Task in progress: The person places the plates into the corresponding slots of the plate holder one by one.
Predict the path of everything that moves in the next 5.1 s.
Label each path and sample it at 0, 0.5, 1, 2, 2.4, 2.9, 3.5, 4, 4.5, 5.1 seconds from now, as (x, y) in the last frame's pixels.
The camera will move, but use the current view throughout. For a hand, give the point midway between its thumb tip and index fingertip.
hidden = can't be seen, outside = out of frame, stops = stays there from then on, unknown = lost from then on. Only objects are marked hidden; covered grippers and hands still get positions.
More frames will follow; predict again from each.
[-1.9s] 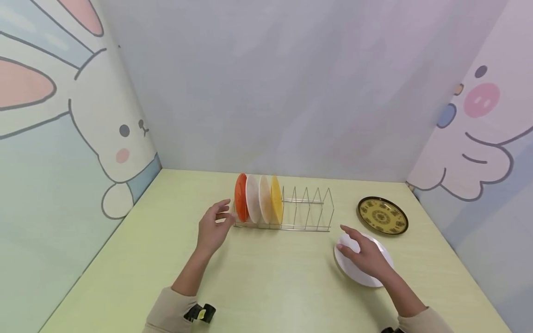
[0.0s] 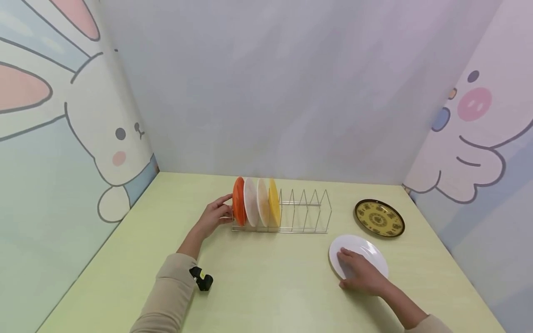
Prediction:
white plate: (358, 259) (364, 258) (361, 239) (329, 221) (316, 202) (299, 189) (288, 194) (285, 199) stops
right hand: (342, 273) (349, 266) (370, 243) (338, 223) (328, 202) (311, 188) (291, 193) (286, 198) (284, 201) (303, 207)

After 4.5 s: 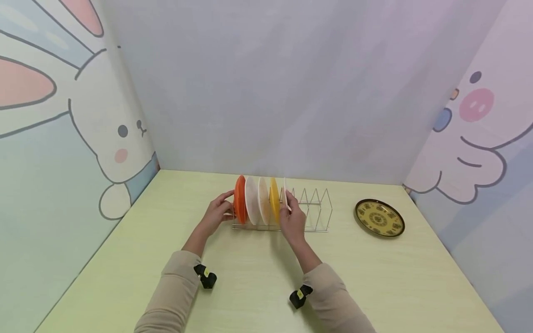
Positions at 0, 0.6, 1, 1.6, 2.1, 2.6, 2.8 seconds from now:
right hand: (285, 200) (305, 205) (320, 212) (340, 217) (358, 215) (366, 215) (364, 220)

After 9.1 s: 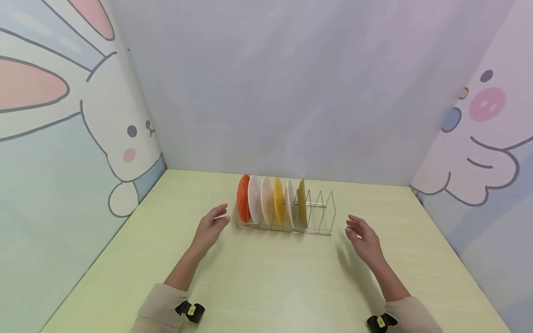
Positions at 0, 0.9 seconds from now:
left hand: (226, 214) (241, 206)
right hand: (350, 224) (328, 228)

